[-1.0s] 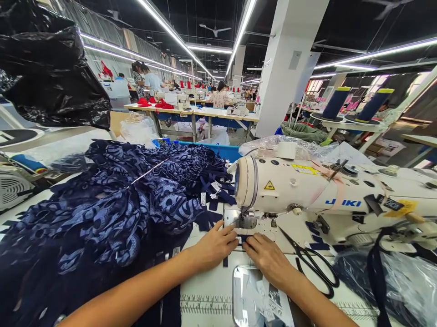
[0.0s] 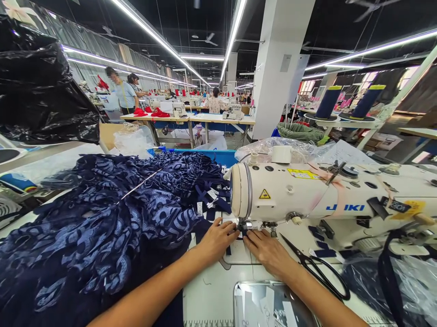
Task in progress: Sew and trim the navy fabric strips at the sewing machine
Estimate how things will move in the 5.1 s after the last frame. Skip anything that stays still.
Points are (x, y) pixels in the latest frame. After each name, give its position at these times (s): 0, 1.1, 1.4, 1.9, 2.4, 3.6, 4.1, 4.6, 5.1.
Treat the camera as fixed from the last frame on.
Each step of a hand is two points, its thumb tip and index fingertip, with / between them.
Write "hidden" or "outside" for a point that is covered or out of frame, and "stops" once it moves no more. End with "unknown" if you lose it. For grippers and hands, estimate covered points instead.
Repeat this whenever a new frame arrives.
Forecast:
navy fabric strip: (241, 234) (241, 234) (241, 234) (240, 234) (238, 233) (223, 209) (223, 215) (223, 226) (209, 238)
left hand: (231, 238)/(240, 234) (229, 237)/(240, 232) (230, 237)/(239, 232) (229, 236)/(239, 230) (227, 230)/(238, 226) (213, 220)/(214, 224) (211, 229)/(219, 219) (214, 238)/(220, 233) (207, 259)/(208, 247)
right hand: (256, 245)/(245, 239) (255, 242)/(244, 237) (256, 242)/(245, 236) (258, 241)/(244, 233) (263, 239)/(246, 231) (265, 240)/(266, 238) (255, 247)/(256, 253) (233, 231)/(234, 242) (246, 248)/(252, 257)

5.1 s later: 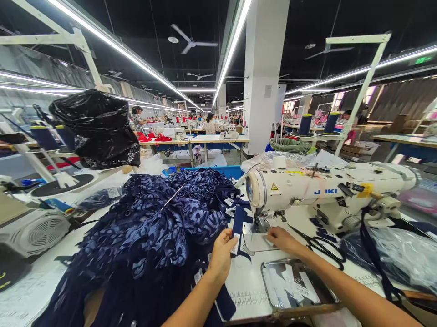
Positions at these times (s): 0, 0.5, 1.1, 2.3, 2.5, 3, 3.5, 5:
navy fabric strip: (238, 224) (229, 241) (227, 246) (241, 271) (241, 272) (244, 270) (245, 270) (251, 264)
black scissors: (313, 242) (313, 242) (313, 242) (313, 242) (313, 242) (313, 242) (314, 243) (284, 271)
left hand: (240, 238)/(238, 232) (232, 254)/(228, 248) (231, 261)/(227, 255) (215, 259)/(215, 256) (230, 273)/(231, 276) (240, 272)/(239, 285) (242, 267)/(240, 281) (247, 261)/(245, 278)
right hand: (265, 237)/(271, 242) (239, 240)/(243, 250) (227, 244)/(237, 254) (245, 279)/(251, 286) (246, 279)/(251, 287) (248, 273)/(250, 277) (307, 245)/(312, 252) (283, 272)/(292, 276)

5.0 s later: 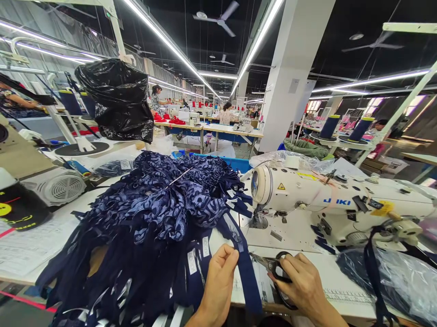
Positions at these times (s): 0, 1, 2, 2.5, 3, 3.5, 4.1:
black scissors: (272, 267) (270, 287) (267, 273) (269, 274) (273, 267) (277, 269) (267, 286)
right hand: (272, 268)/(280, 274) (279, 283)/(277, 280) (262, 279)/(270, 286) (263, 280)/(269, 285) (274, 270)/(278, 266) (270, 276)/(274, 273) (261, 294)/(272, 300)

